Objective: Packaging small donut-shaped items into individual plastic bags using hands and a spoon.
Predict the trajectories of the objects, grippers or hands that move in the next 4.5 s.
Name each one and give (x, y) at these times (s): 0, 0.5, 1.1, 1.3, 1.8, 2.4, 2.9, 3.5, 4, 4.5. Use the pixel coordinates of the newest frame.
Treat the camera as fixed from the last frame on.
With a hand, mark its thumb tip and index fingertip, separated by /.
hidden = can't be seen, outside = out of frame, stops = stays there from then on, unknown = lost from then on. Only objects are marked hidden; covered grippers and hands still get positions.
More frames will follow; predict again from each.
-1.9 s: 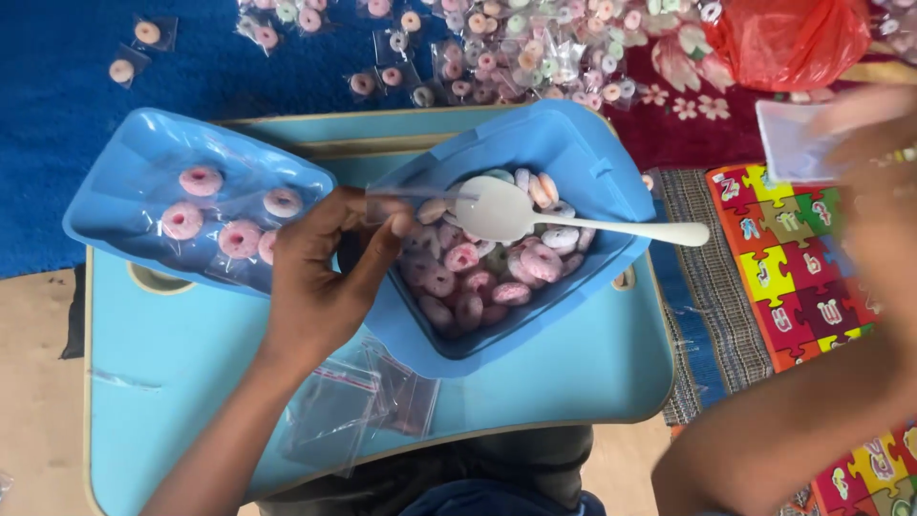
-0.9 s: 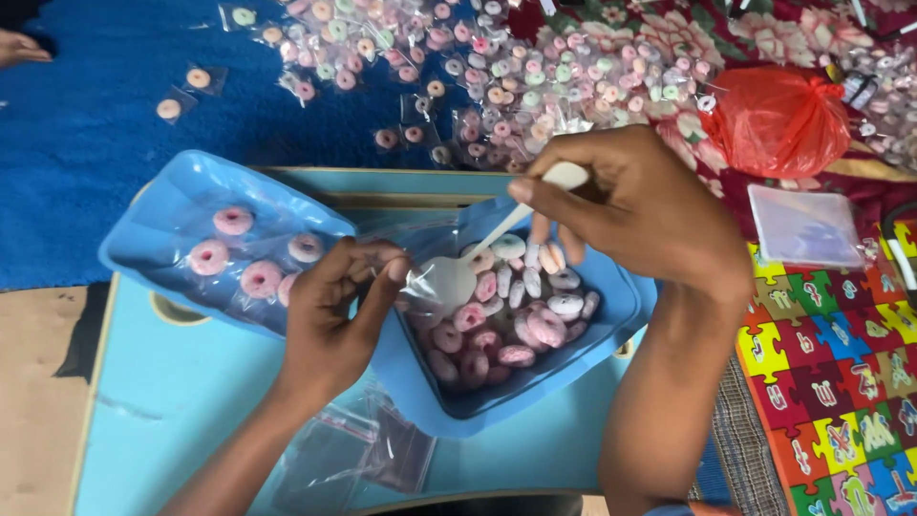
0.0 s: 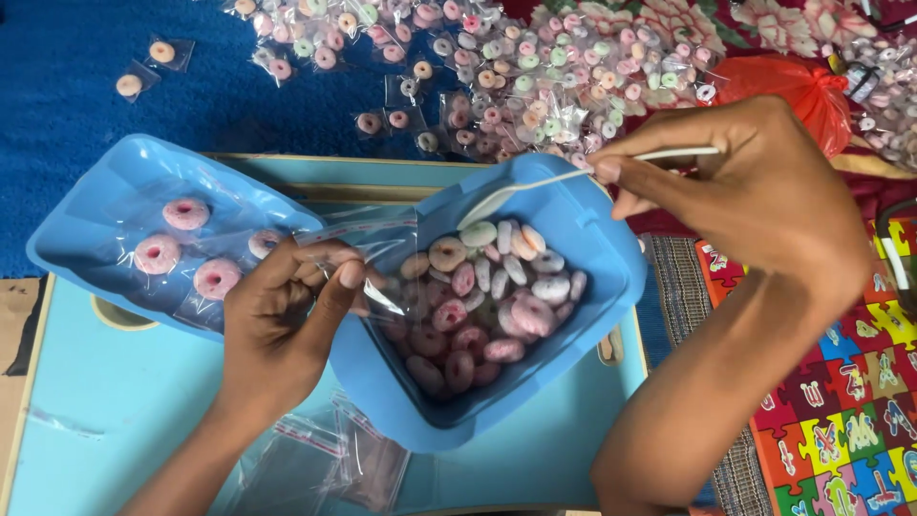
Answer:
white plastic spoon: (580, 173) (572, 183) (568, 175) (617, 175) (593, 170) (555, 165) (527, 175) (502, 189) (517, 190) (445, 225)
small clear plastic bag: (375, 262) (399, 323) (413, 324) (412, 324) (409, 326) (415, 327) (408, 338) (386, 309) stops
pale green donut-shaped piece: (479, 234) (479, 234) (479, 234) (479, 234) (479, 234) (460, 250) hidden hidden hidden hidden
left hand: (353, 270)/(360, 269) (387, 311)/(389, 305) (398, 322)/(390, 309) (394, 320)/(384, 304) (397, 323)/(389, 310) (396, 326)/(389, 318) (390, 326)/(382, 316) (366, 301)/(369, 300) stops
right hand: (603, 165)/(592, 169) (613, 173)/(587, 187) (543, 188)/(525, 186) (612, 178)/(579, 180) (580, 160)/(568, 165) (552, 143)/(538, 173) (521, 160)/(501, 189) (479, 178)/(474, 216) (512, 168)/(497, 199) (422, 219)/(432, 258)

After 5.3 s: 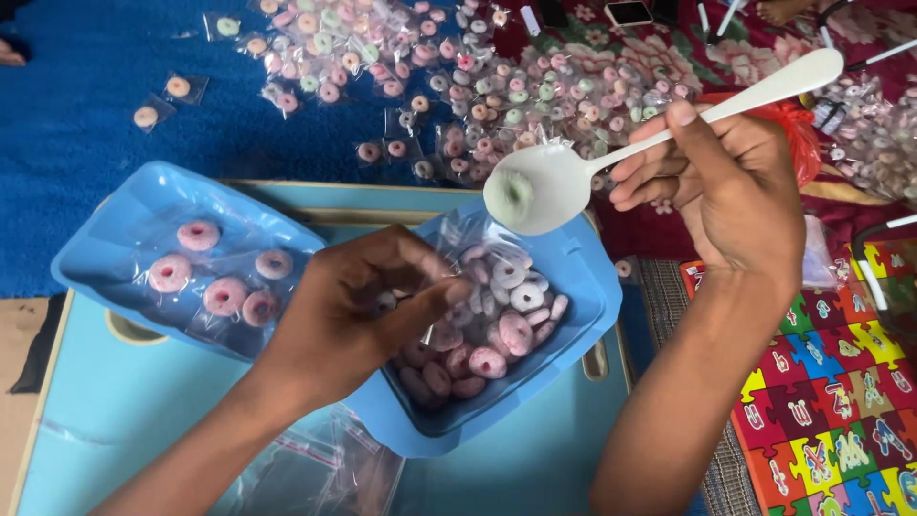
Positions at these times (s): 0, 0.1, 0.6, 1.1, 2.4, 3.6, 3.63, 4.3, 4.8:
white plastic spoon: (652, 142) (675, 128) (679, 136) (677, 137) (669, 143) (573, 200) (574, 201) (533, 206) (515, 203)
small clear plastic bag: (466, 265) (491, 263) (497, 254) (489, 260) (470, 261) (440, 229) (440, 230) (461, 266) (472, 250)
pale green donut-shaped piece: (509, 195) (525, 163) (515, 199) (506, 201) (468, 264) (429, 249) (430, 250) (451, 285) (458, 274)
left hand: (462, 290)/(447, 295) (480, 271)/(460, 278) (490, 256)/(475, 269) (484, 251)/(479, 253) (495, 272)/(502, 262) (436, 222)/(412, 129) (438, 222)/(421, 145) (479, 254)/(479, 225) (476, 241)/(474, 225)
right hand: (675, 107)/(633, 140) (706, 95)/(660, 125) (692, 103)/(648, 138) (682, 107)/(639, 139) (667, 117)/(632, 148) (564, 180)/(568, 196) (568, 178)/(572, 197) (532, 261)/(526, 187) (510, 201)/(511, 218)

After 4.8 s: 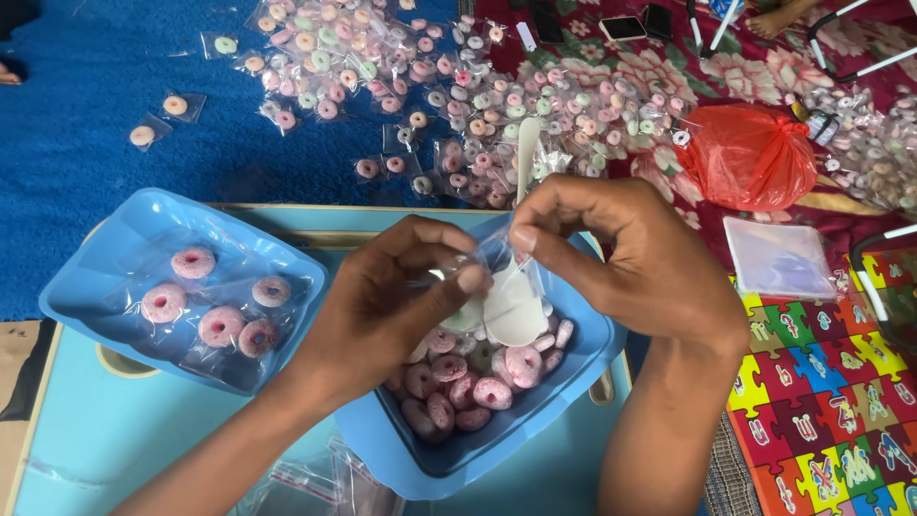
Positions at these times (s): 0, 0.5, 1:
small clear plastic bag: (476, 284) (459, 285) (448, 282)
pale green donut-shaped piece: (461, 311) (437, 314) (438, 298)
left hand: (480, 275)/(478, 257) (452, 252)/(459, 259) (448, 251)/(465, 245)
right hand: (515, 234)/(516, 250) (486, 248)/(516, 253) (461, 259)/(463, 244)

